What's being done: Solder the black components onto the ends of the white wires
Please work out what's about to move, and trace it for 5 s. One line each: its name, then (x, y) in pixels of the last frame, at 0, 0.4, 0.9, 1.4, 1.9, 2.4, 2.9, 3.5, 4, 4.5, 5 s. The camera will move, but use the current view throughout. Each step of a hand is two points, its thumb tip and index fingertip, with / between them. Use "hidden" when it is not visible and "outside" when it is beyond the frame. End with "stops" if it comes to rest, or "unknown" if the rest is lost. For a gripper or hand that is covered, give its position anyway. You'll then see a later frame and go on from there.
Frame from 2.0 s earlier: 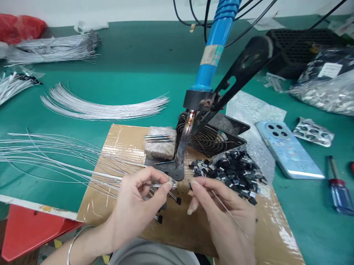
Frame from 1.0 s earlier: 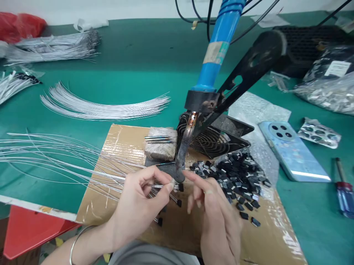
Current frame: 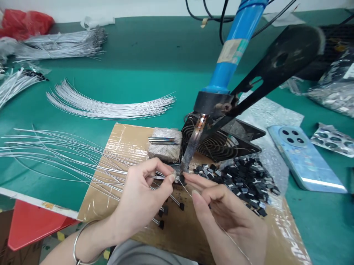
thin silver solder wire: (224, 231) (226, 226) (226, 225) (225, 225) (225, 224) (223, 225) (222, 225) (222, 225) (221, 224) stops
right hand: (195, 190)/(198, 210) (196, 185)/(201, 207) (196, 185)/(200, 206) (196, 186)/(200, 206) (195, 185)/(199, 206) (193, 185)/(197, 205) (194, 186)/(197, 205) (194, 187)/(197, 204) (193, 185)/(196, 204) (192, 186)/(195, 202) (191, 188)/(194, 201)

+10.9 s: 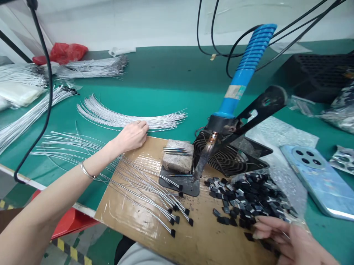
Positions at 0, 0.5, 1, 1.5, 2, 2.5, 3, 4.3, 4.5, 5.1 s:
thin silver solder wire: hidden hidden (256, 254) (220, 239) (225, 243) (223, 245) (240, 257) (228, 235) (227, 233) (230, 230)
pair of white wires: (138, 126) (139, 121) (120, 162) (117, 185) (116, 182) (117, 168) (120, 173) stops
left hand: (145, 133)/(147, 133) (140, 122)/(145, 122) (138, 171)/(134, 176) (132, 194)/(129, 201) (144, 199)/(139, 207) (180, 213)/(180, 223) (185, 208)/(179, 212) (185, 199)/(183, 205) (186, 201)/(184, 207) (184, 204)/(181, 213)

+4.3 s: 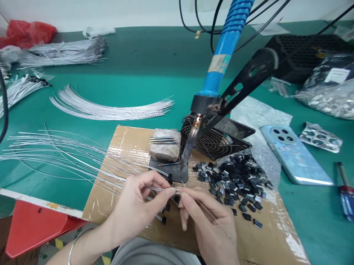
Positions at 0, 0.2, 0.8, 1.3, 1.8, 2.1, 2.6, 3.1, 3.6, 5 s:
thin silver solder wire: (213, 217) (212, 216) (215, 212) (212, 213) (211, 213) (211, 212) (209, 210) (210, 213) (214, 214) (264, 235)
left hand: (172, 189)/(170, 195) (173, 191)/(171, 196) (172, 194)/(169, 203) (169, 190)/(168, 199) (171, 190)/(170, 200) (171, 189)/(170, 200) (172, 184)/(169, 192) (170, 187)/(170, 197) (168, 189)/(168, 199) (167, 184)/(169, 188)
right hand: (182, 197)/(177, 192) (182, 196)/(178, 192) (184, 198)/(180, 204) (185, 193)/(179, 198) (185, 192)/(180, 199) (186, 191)/(181, 199) (188, 190)/(179, 186) (181, 192)/(178, 191) (183, 194)/(178, 197) (222, 195)/(218, 193)

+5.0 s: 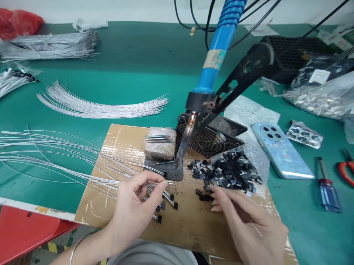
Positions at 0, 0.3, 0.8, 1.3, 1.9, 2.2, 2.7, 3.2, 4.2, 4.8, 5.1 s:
thin silver solder wire: (256, 229) (239, 237) (248, 225) (218, 214) (216, 216) (204, 195) (219, 221) (218, 209) (217, 205) stops
pair of white wires: (90, 177) (90, 177) (90, 175) (91, 173) (93, 170) (93, 170) (93, 166) (96, 161) stops
small black component: (199, 193) (198, 193) (200, 192) (180, 189) (178, 189) (181, 186) (179, 177) (179, 170) stops
left hand: (163, 183)/(164, 187) (165, 184)/(167, 188) (164, 183)/(168, 189) (170, 187)/(171, 195) (172, 187)/(172, 194) (172, 184)/(173, 191) (170, 177)/(172, 183) (170, 169)/(172, 175) stops
right hand: (216, 192)/(213, 190) (197, 191)/(199, 193) (201, 190)/(204, 189) (181, 184)/(179, 186) (179, 186)/(178, 188) (209, 186)/(187, 175) (194, 189)/(197, 204) (191, 178)/(196, 197) (191, 176)/(195, 193) stops

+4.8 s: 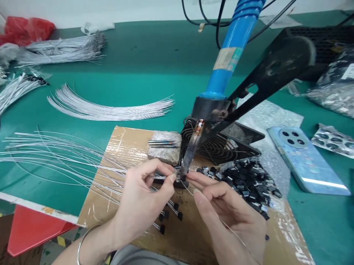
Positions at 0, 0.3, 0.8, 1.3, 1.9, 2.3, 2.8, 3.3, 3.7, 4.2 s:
thin silver solder wire: (226, 225) (226, 226) (225, 225) (225, 226) (223, 226) (223, 228) (221, 229) (219, 229) stops
right hand: (196, 188)/(200, 207) (195, 188)/(199, 207) (196, 187)/(199, 206) (193, 188)/(198, 206) (192, 188)/(196, 203) (191, 189)/(194, 203) (190, 188)/(193, 204) (190, 190)/(192, 203) (189, 190)/(192, 204) (190, 194)/(191, 200)

